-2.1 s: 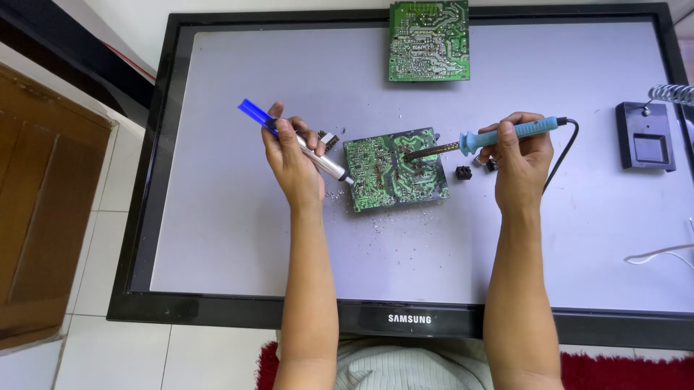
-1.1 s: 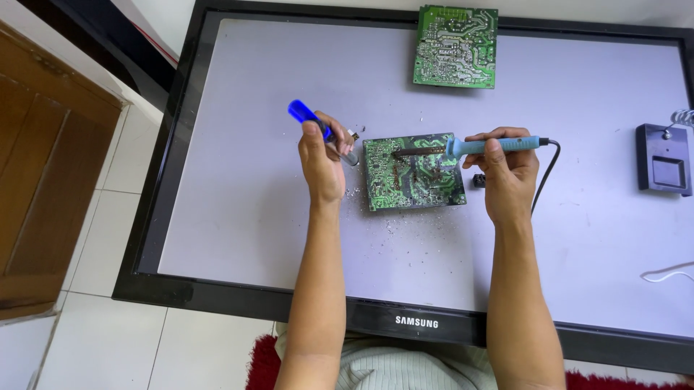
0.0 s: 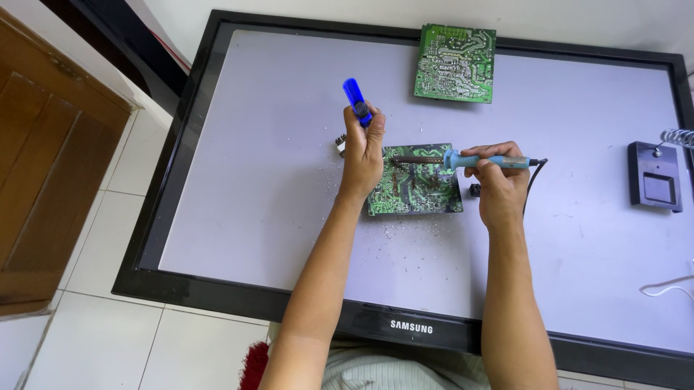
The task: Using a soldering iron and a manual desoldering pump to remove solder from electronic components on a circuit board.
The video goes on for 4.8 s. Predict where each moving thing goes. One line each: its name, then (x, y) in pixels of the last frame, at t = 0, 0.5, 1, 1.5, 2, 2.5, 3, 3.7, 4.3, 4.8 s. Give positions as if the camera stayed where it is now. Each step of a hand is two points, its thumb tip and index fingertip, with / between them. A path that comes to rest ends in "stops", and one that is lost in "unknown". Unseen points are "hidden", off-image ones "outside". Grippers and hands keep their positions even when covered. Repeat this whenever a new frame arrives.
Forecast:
blue and silver desoldering pump: (363, 117) (369, 121) (378, 124) (387, 130) (353, 151) (355, 157) (342, 148) (332, 145) (334, 145) (330, 136)
light blue soldering iron: (466, 161) (467, 164) (475, 161) (476, 161) (482, 151) (476, 155) (484, 166) (460, 135) (449, 132) (448, 132)
green circuit board with dark scorched patches: (413, 180) (413, 180) (413, 180) (413, 180) (413, 180) (412, 182) (409, 194) stops
left hand: (376, 116)/(377, 113) (382, 118)/(382, 117) (391, 121)/(389, 120) (399, 125)/(401, 126) (366, 159)/(359, 153) (366, 168)/(358, 161) (357, 141)/(350, 145) (307, 127)/(348, 152) (328, 129)/(347, 152) (330, 128)/(345, 132)
right hand: (478, 161)/(483, 158) (481, 166)/(485, 164) (496, 150)/(497, 154) (499, 147)/(499, 153) (515, 146)/(504, 148) (507, 149)/(499, 150) (519, 157)/(513, 160) (477, 115)/(477, 119) (461, 109)/(462, 113) (460, 108)/(462, 113)

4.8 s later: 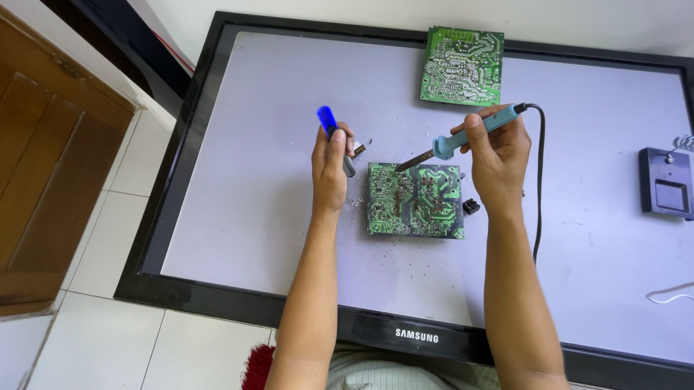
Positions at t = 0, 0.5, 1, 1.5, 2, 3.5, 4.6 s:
blue and silver desoldering pump: (337, 141) (358, 114) (353, 119) (358, 123) (360, 124) (364, 126) (369, 126)
left hand: (337, 133)/(352, 137) (370, 110)/(369, 105) (361, 110)/(359, 107) (366, 115)/(365, 113) (368, 116)/(367, 115) (375, 117)/(373, 116) (381, 120)/(378, 118)
right hand: (471, 114)/(473, 119) (477, 112)/(476, 118) (480, 110)/(479, 116) (451, 126)/(456, 124) (466, 116)/(475, 119) (488, 114)/(488, 118) (488, 118)/(494, 116)

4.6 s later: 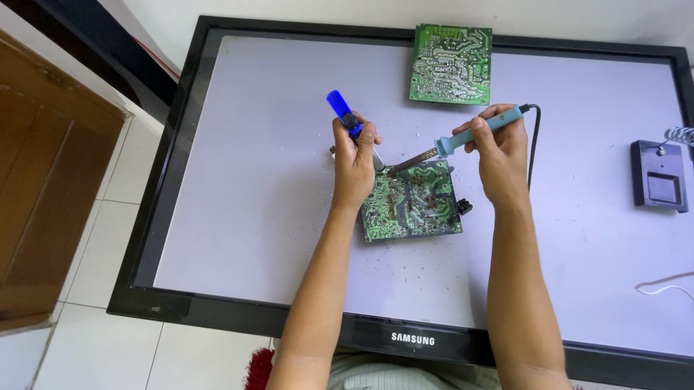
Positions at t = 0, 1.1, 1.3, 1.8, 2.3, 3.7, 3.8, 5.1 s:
blue and silver desoldering pump: (357, 131) (331, 146) (342, 146) (345, 134) (336, 132) (350, 131) (351, 132) (341, 146)
left hand: (368, 124)/(366, 122) (310, 123)/(343, 151) (331, 123)/(353, 153) (345, 126)/(359, 135) (336, 120)/(350, 130) (364, 125)/(361, 121) (365, 126)/(362, 122) (330, 125)/(353, 148)
right hand: (477, 119)/(482, 117) (491, 112)/(493, 116) (492, 112)/(493, 117) (481, 116)/(482, 119) (474, 118)/(475, 120) (460, 129)/(467, 123) (462, 131)/(468, 124) (476, 122)/(480, 120)

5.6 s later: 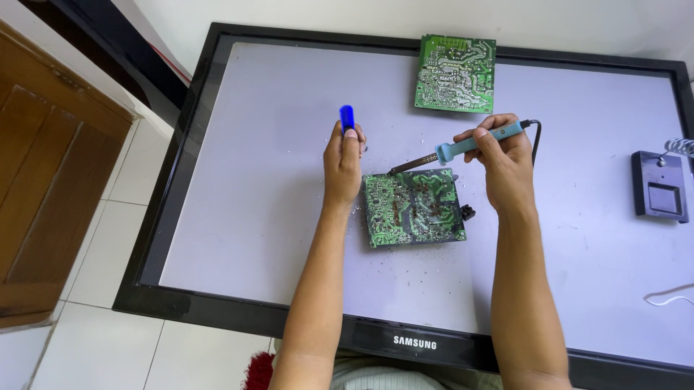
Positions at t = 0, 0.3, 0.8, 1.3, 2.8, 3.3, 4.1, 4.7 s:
blue and silver desoldering pump: (350, 141) (332, 133) (355, 136) (360, 137) (341, 147) (349, 140) (348, 134) (365, 138)
light blue soldering iron: (461, 146) (461, 148) (464, 149) (465, 150) (479, 148) (466, 152) stops
left hand: (351, 130)/(363, 140) (343, 124)/(342, 126) (369, 129)/(366, 129) (375, 131)/(371, 128) (325, 126)/(352, 149) (349, 127)/(363, 139) (365, 127)/(359, 124) (382, 133)/(378, 128)
right hand: (479, 130)/(483, 129) (479, 133)/(484, 129) (483, 138)/(487, 130) (484, 141)/(489, 129) (502, 134)/(505, 126) (487, 136)/(490, 128) (484, 135)/(486, 130) (479, 136)/(487, 130)

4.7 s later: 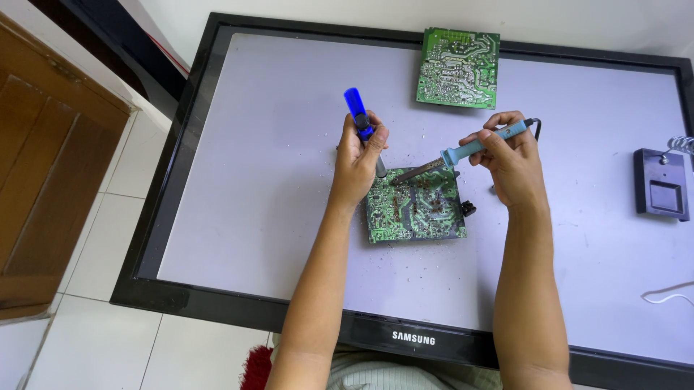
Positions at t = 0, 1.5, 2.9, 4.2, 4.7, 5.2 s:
blue and silver desoldering pump: (367, 132) (376, 136) (357, 143) (355, 130) (365, 133) (374, 136)
left hand: (383, 127)/(379, 123) (394, 132)/(391, 128) (354, 122)/(368, 153) (370, 124)/(367, 119) (380, 127)/(378, 123) (390, 132)/(387, 130)
right hand: (481, 131)/(490, 125) (479, 135)/(489, 130) (490, 127)/(492, 127) (479, 128)/(485, 127) (477, 122)/(485, 126) (493, 120)/(499, 126)

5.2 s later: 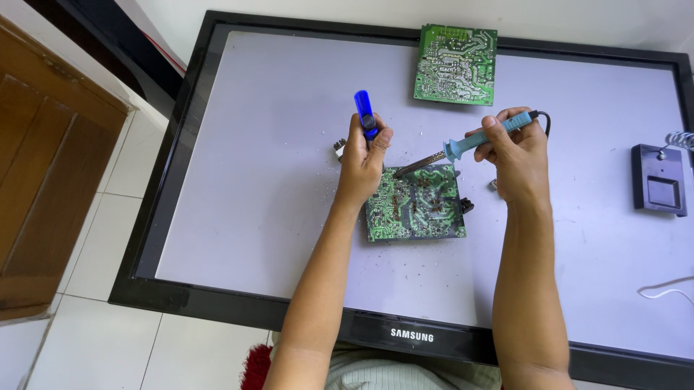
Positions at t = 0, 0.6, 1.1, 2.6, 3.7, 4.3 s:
blue and silver desoldering pump: (371, 133) (346, 133) (353, 137) (363, 131) (369, 132) (373, 133)
left hand: (387, 130)/(384, 128) (350, 119)/(358, 130) (353, 120)/(369, 143) (379, 125)/(375, 121) (385, 128)/(381, 124) (392, 129)/(389, 129)
right hand: (490, 117)/(497, 122) (479, 119)/(484, 124) (483, 120)/(486, 124) (478, 126)/(482, 123) (484, 118)/(492, 122) (488, 119)/(492, 123)

